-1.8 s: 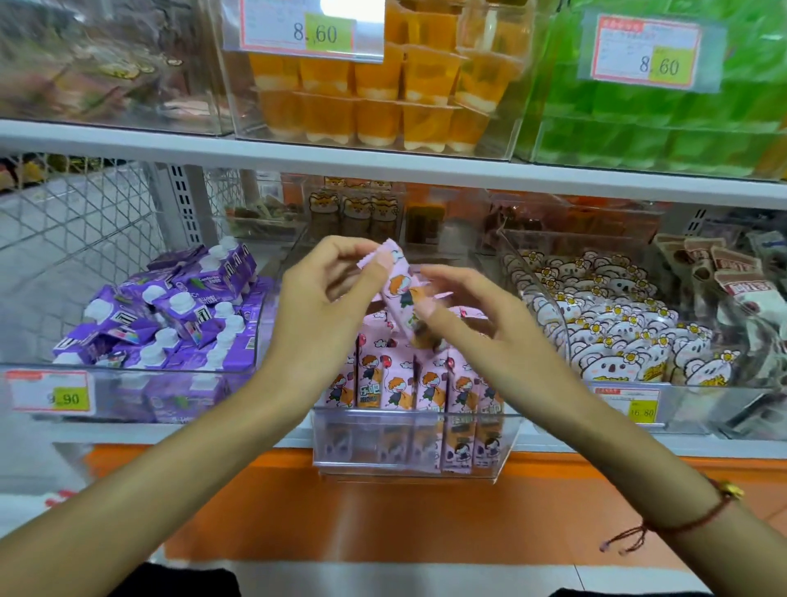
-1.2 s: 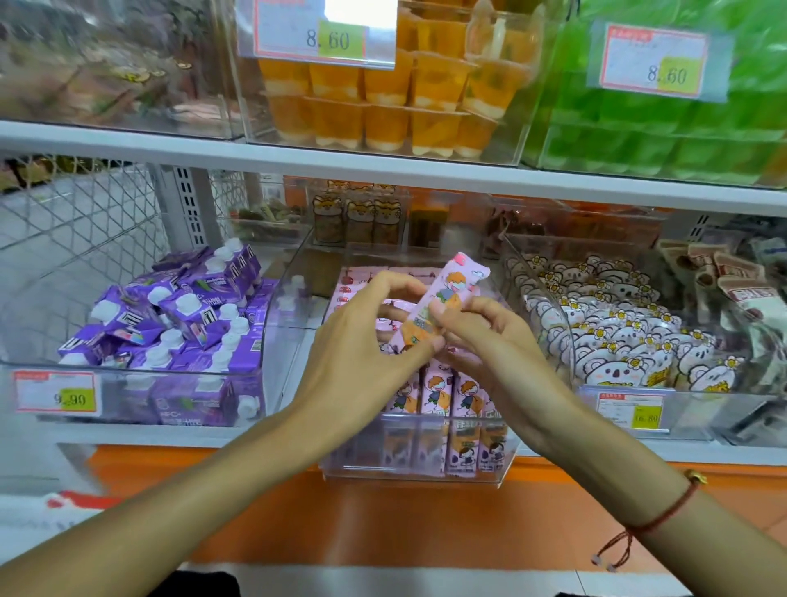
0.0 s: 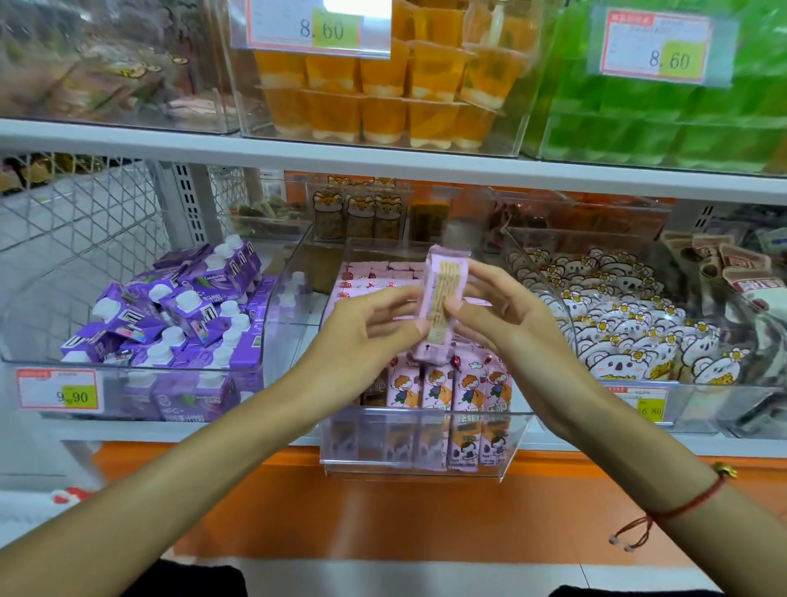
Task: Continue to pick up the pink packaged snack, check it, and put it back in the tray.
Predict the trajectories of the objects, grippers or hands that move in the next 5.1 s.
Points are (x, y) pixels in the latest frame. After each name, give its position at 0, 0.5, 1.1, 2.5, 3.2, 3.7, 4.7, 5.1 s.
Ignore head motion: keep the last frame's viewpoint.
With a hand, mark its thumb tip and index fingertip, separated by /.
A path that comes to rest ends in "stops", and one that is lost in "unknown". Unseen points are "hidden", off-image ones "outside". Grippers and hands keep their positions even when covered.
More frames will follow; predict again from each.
pink packaged snack: (439, 304) (445, 308) (475, 282) hidden hidden hidden hidden hidden
pink packaged snack: (435, 409) (435, 409) (435, 409) (435, 409) (459, 305) (440, 311) (433, 321) (440, 316)
left hand: (428, 323)/(442, 287) (454, 329)/(446, 282) (456, 329)/(430, 269) (417, 358)/(429, 330) (438, 310)/(428, 276) (439, 331)/(430, 294) (439, 304)/(435, 301) (440, 316)/(439, 298)
right hand: (444, 303)/(444, 263) (456, 289)/(466, 271) (492, 270)/(512, 237) (422, 362)/(426, 337) (483, 271)/(479, 261) (457, 288)/(444, 289) (449, 288)/(442, 278) (447, 289)/(472, 283)

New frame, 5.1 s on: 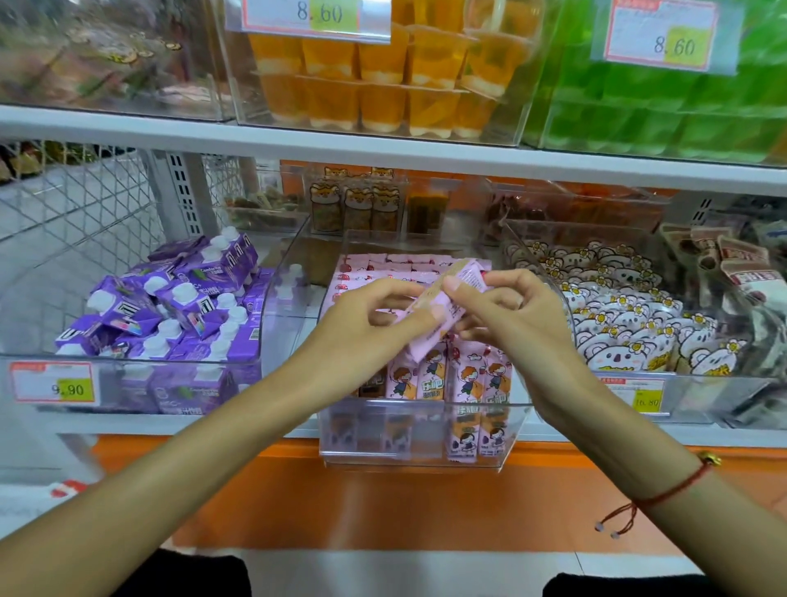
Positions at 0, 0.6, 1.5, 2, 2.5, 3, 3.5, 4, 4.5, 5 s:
pink packaged snack: (440, 308) (438, 295) (451, 335) (436, 388) stops
pink packaged snack: hidden hidden hidden hidden hidden hidden (439, 242) (416, 284) (434, 307) (440, 291)
left hand: (440, 308)/(439, 290) (422, 296)/(439, 308) (416, 368)/(429, 329) (419, 368)/(424, 339) (428, 347)/(431, 316) (433, 257)/(443, 252) (438, 214)/(436, 224) (384, 236)/(390, 235) (400, 307)/(405, 278) (414, 306)/(417, 277)
right hand: (447, 280)/(472, 275) (460, 270)/(477, 239) (449, 308)/(446, 265) (445, 351)/(430, 337) (483, 315)/(468, 301) (510, 308)/(501, 293) (511, 304)/(501, 290) (480, 270)/(468, 254) (432, 296)/(433, 311) (450, 283)/(433, 275)

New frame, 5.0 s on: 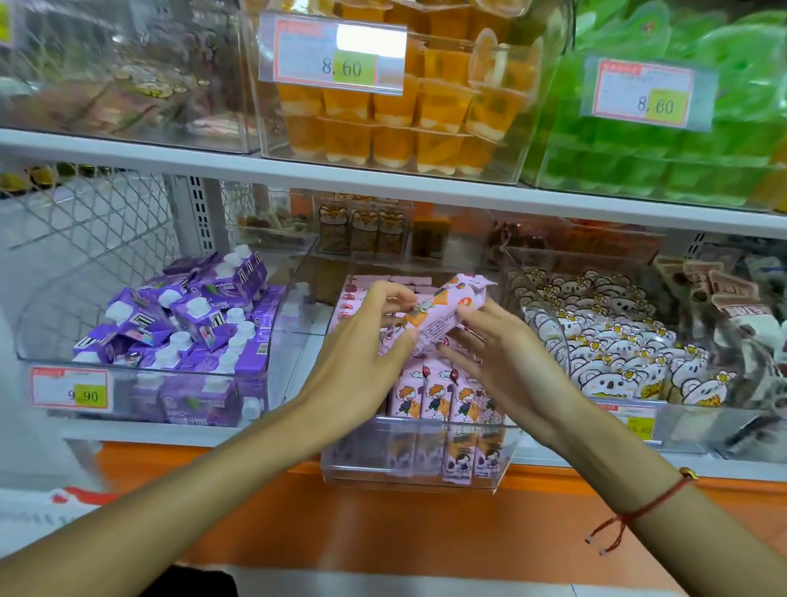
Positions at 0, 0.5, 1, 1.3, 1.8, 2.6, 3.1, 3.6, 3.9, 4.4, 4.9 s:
pink packaged snack: (440, 315) (428, 301) (425, 310) (421, 317) (406, 293) (443, 297) (422, 263) (438, 276) (441, 267) (435, 291) hidden
left hand: (416, 328)/(419, 301) (402, 316)/(413, 273) (410, 299)/(429, 309) (408, 302)/(424, 316) (411, 304)/(404, 290) (418, 310)/(410, 265) (408, 282)/(410, 247) (432, 274)/(448, 253) (446, 263)/(444, 242) (435, 283)/(437, 285) (436, 272)/(439, 280)
right hand: (450, 308)/(434, 300) (419, 326)/(441, 291) (441, 301)/(427, 289) (443, 303)/(428, 302) (405, 345)/(416, 288) (475, 295)/(467, 293) (509, 326)/(506, 299) (505, 332)/(509, 328) (510, 330)/(508, 316) (458, 378)/(447, 372) (453, 376)/(440, 365)

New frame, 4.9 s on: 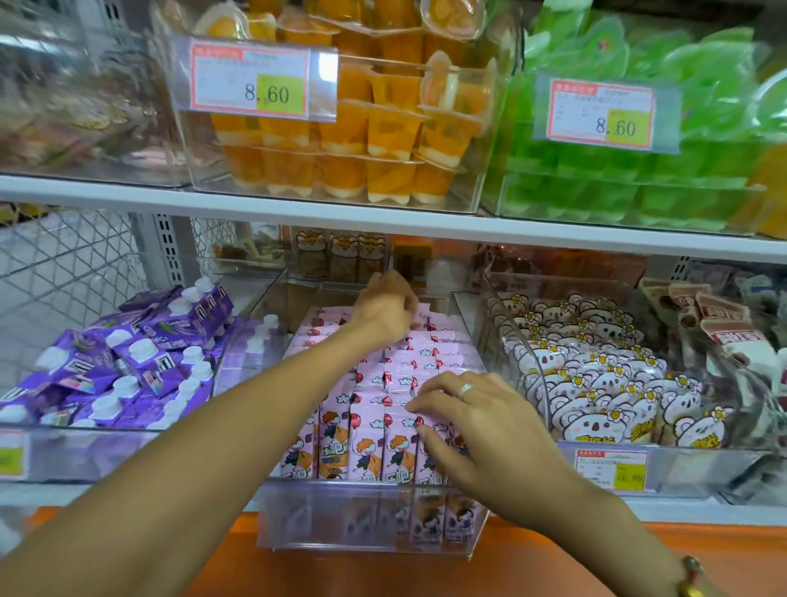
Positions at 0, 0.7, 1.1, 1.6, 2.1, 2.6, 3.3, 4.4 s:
pink packaged snack: hidden (368, 347) (386, 355) (389, 349) (382, 347) (388, 381) (380, 362) (372, 289)
left hand: (409, 302)/(412, 310) (321, 292)/(341, 289) (355, 356)/(354, 331) (378, 373)/(376, 338) (377, 375)/(379, 323) (377, 359)/(392, 365) (369, 388)/(372, 344) (353, 326)/(351, 274)
right hand: (416, 425)/(405, 410) (401, 370)/(397, 339) (379, 358)/(374, 357) (405, 340)/(389, 323) (386, 356)/(400, 329) (402, 342)/(406, 340) (387, 391)/(384, 337) (443, 362)/(451, 322)

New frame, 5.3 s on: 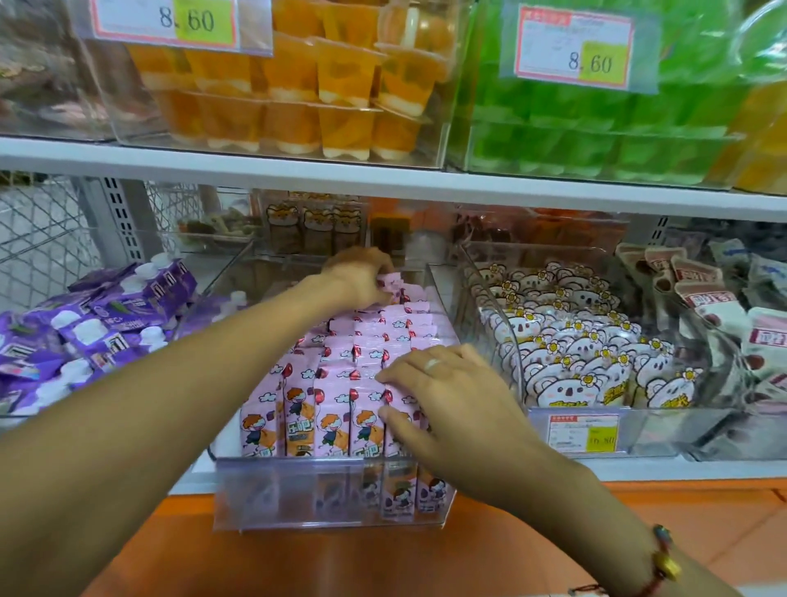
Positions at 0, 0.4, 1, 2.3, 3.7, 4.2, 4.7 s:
pink packaged snack: hidden hidden (364, 262) (319, 358) (352, 334) (352, 359) (364, 333)
left hand: (394, 295)/(390, 274) (406, 295)/(402, 289) (323, 224)/(330, 222) (291, 288)/(299, 289) (359, 362)/(349, 311) (340, 337)/(362, 354) (342, 362)/(357, 309)
right hand: (374, 402)/(371, 373) (373, 401)/(368, 371) (374, 395)/(365, 363) (423, 344)/(441, 319) (354, 336)/(368, 308) (363, 323)/(372, 339) (353, 358)/(351, 310)

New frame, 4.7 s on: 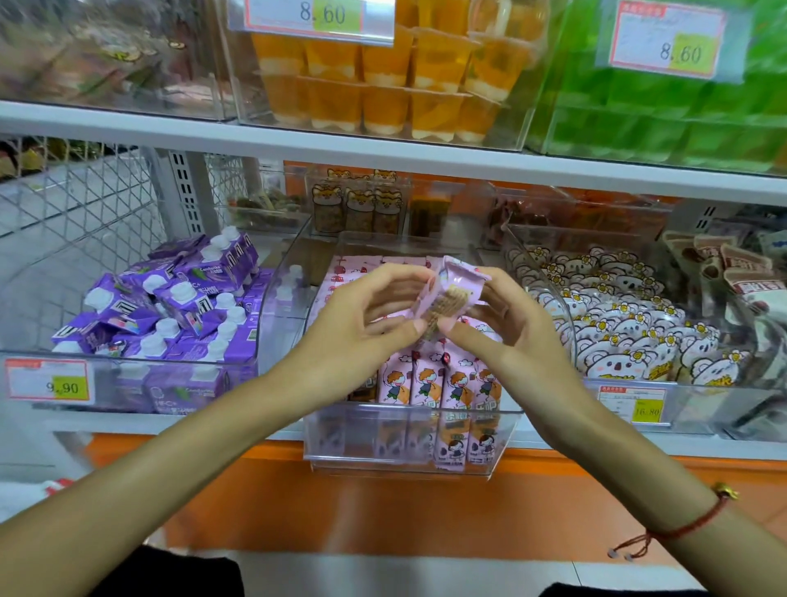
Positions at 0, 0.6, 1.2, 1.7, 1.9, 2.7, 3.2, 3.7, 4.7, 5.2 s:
pink packaged snack: (446, 299) (407, 285) (391, 246) (426, 251) (438, 258) hidden hidden hidden hidden hidden
pink packaged snack: hidden hidden hidden hidden hidden hidden hidden hidden (415, 327) (420, 296)
left hand: (424, 324)/(439, 278) (415, 290)/(368, 241) (389, 260)/(372, 224) (438, 253)/(427, 220) (445, 258)/(443, 219) (345, 288)/(339, 229) (341, 282)/(333, 243) (438, 283)/(436, 290) (380, 271)/(390, 261) (433, 327)/(413, 284)
right hand: (437, 321)/(436, 278) (435, 320)/(431, 288) (451, 345)/(450, 310) (434, 367)/(421, 340) (434, 371)/(425, 349) (489, 354)/(451, 328) (507, 318)/(499, 306) (448, 373)/(443, 342) (412, 313)/(405, 305) (421, 301)/(417, 292)

